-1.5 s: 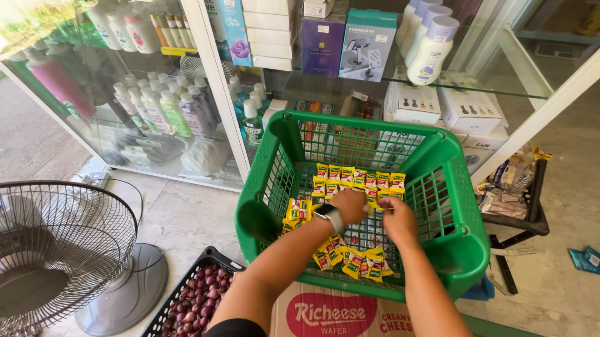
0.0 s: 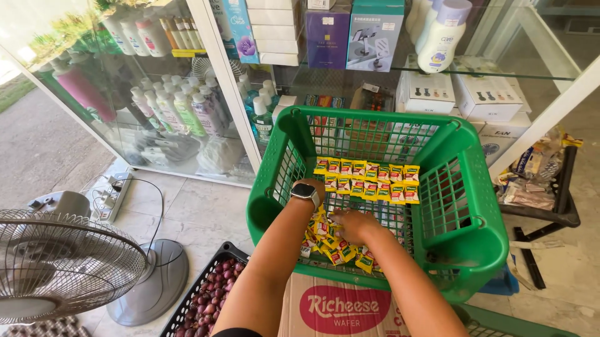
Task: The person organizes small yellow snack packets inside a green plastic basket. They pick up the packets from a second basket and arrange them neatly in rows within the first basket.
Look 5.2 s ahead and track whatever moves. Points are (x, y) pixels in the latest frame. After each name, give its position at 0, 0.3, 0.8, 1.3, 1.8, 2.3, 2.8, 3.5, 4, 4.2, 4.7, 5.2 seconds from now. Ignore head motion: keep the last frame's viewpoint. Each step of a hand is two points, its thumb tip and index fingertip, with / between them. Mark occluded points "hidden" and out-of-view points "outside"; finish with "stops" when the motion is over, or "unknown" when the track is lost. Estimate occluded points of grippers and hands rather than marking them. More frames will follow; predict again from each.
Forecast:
yellow Knorr packet: hidden hidden hidden hidden (335, 208) (327, 158) hidden hidden (322, 162) (322, 162) (314, 163) (314, 163)
left hand: (318, 195)/(318, 189) (316, 174)/(313, 167) (317, 173)/(313, 162) (320, 186)/(319, 186) (326, 216)/(322, 206) (321, 161)/(319, 153) (318, 155)/(319, 156) (314, 158)/(314, 158) (312, 160)/(314, 159) (315, 158)/(318, 157) (347, 204)/(349, 197) (340, 226)/(339, 206)
right hand: (338, 235)/(330, 216) (341, 235)/(332, 216) (345, 234)/(332, 215) (347, 235)/(334, 216) (347, 236)/(332, 216) (343, 223)/(333, 207) (342, 194)/(335, 179) (344, 200)/(334, 182) (343, 201)/(334, 182) (343, 201)/(334, 183) (363, 213)/(362, 205) (350, 242)/(359, 229)

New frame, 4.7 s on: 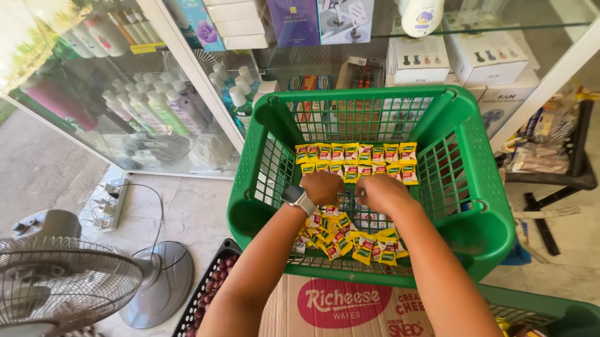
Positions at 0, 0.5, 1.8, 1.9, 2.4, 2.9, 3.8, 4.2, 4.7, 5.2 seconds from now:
yellow Knorr packet: hidden hidden (398, 172) (396, 173) (395, 171) (380, 147) (379, 149) hidden hidden hidden
left hand: (340, 193)/(342, 185) (336, 216)/(334, 195) (397, 152)/(381, 135) (395, 151)/(382, 137) (392, 151)/(385, 149) (382, 154)/(372, 147) (382, 153)/(371, 153) (393, 154)/(398, 147) (407, 161)/(413, 147) (411, 166)/(410, 144)
right hand: (358, 201)/(357, 193) (347, 233)/(355, 217) (394, 175)/(410, 174) (393, 176)/(407, 175) (396, 178)/(403, 173) (395, 166)/(402, 144) (392, 167)/(394, 145) (436, 138)/(432, 114) (459, 138)/(455, 120) (457, 142)/(453, 121)

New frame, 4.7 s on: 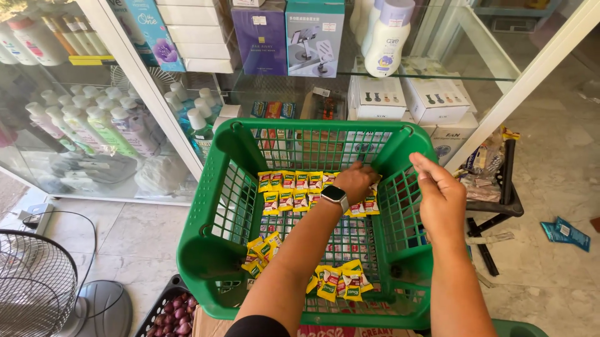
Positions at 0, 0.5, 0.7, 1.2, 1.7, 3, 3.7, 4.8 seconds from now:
yellow Knorr packet: hidden hidden hidden hidden hidden (355, 281) (354, 279) (352, 218)
left hand: (369, 190)/(375, 178) (372, 195)/(371, 174) (372, 195)/(369, 174) (356, 189)/(358, 178) (349, 192)/(351, 180) (340, 284)/(344, 255) (338, 283)/(339, 259) (331, 179)/(320, 168)
right hand: (417, 173)/(414, 155) (416, 176)/(412, 157) (415, 177)/(413, 157) (372, 187)/(371, 168) (363, 209)/(358, 183) (359, 280)/(353, 269) (354, 291)/(360, 271) (350, 220)/(360, 205)

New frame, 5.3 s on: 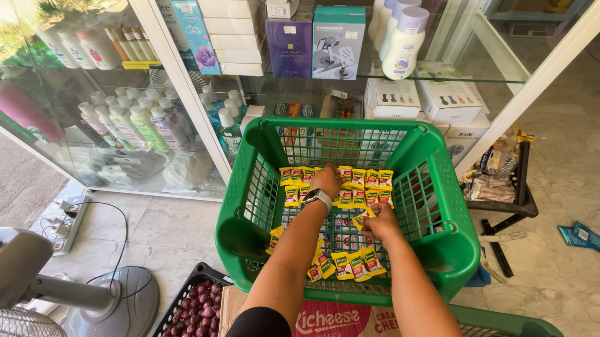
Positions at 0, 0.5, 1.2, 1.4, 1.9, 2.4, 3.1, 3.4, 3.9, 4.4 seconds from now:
yellow Knorr packet: (363, 218) (365, 200) (335, 174) (335, 174) (334, 176) (334, 181) (334, 181) (334, 181) hidden hidden
yellow Knorr packet: hidden hidden hidden hidden hidden hidden (326, 232) (325, 207) (287, 174) (289, 174)
yellow Knorr packet: hidden hidden hidden hidden hidden hidden hidden (328, 268) (328, 179) (316, 175)
left hand: (346, 178)/(336, 172) (358, 207)/(355, 199) (336, 179)/(326, 171) (336, 180)/(329, 172) (337, 179)/(329, 168) (313, 245)/(315, 230) (312, 246)/(312, 230) (328, 210)/(319, 202) (304, 175)/(298, 173) (301, 178)/(298, 176)
right hand: (361, 222)/(372, 208) (360, 208)/(372, 200) (341, 198)/(347, 175) (339, 197)/(347, 175) (342, 196)/(350, 175) (328, 270)/(336, 250) (326, 282)/(329, 255) (329, 277)/(331, 253) (331, 186)/(334, 175) (320, 176)/(327, 174)

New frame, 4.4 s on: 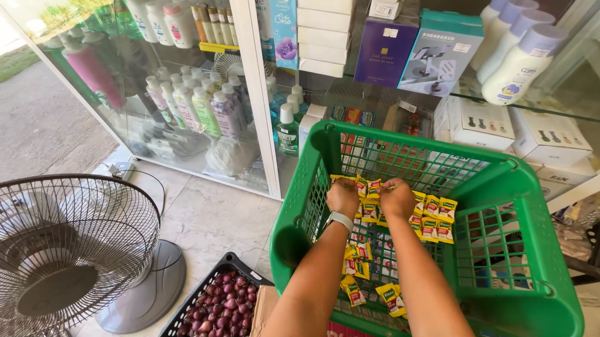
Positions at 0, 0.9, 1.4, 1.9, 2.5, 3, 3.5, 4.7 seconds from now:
yellow Knorr packet: (374, 188) (384, 192) (382, 198) (382, 198) (382, 198) hidden hidden hidden
yellow Knorr packet: hidden hidden hidden (373, 256) (373, 250) (360, 193) (341, 176) (344, 178)
yellow Knorr packet: hidden hidden hidden (389, 264) (402, 259) (400, 215) (386, 199) (378, 206)
left hand: (355, 187)/(351, 184) (375, 185)/(371, 182) (356, 239)/(355, 236) (368, 251)/(370, 251) (371, 255)/(367, 238) (365, 211)/(354, 201) (346, 185)/(345, 179) (361, 203)/(364, 194)
right hand: (378, 190)/(386, 189) (375, 228)/(378, 218) (373, 261)/(364, 249) (390, 281)/(399, 267) (404, 263)/(411, 258) (401, 222)/(405, 218) (390, 203)/(393, 199) (377, 217)/(377, 210)

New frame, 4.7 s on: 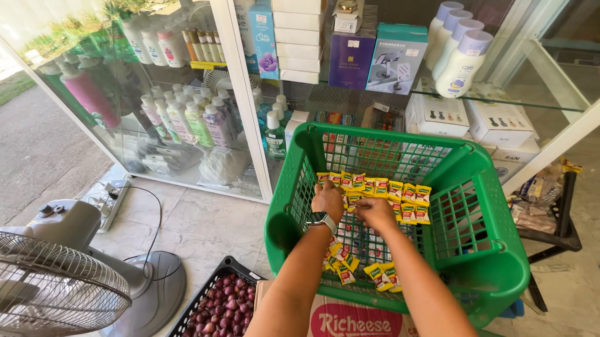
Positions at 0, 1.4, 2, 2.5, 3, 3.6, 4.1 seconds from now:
bunch of yellow Knorr packets: (382, 276) (374, 252) (370, 246) (362, 245) stops
left hand: (339, 200)/(341, 191) (364, 270)/(367, 252) (348, 255)/(351, 238) (323, 202)/(323, 190) (318, 206)/(322, 199) (316, 206)/(317, 200) (353, 246)/(350, 224)
right hand: (355, 211)/(355, 205) (375, 272)/(379, 244) (367, 259)/(370, 236) (362, 258)/(367, 236) (362, 255)/(368, 233) stops

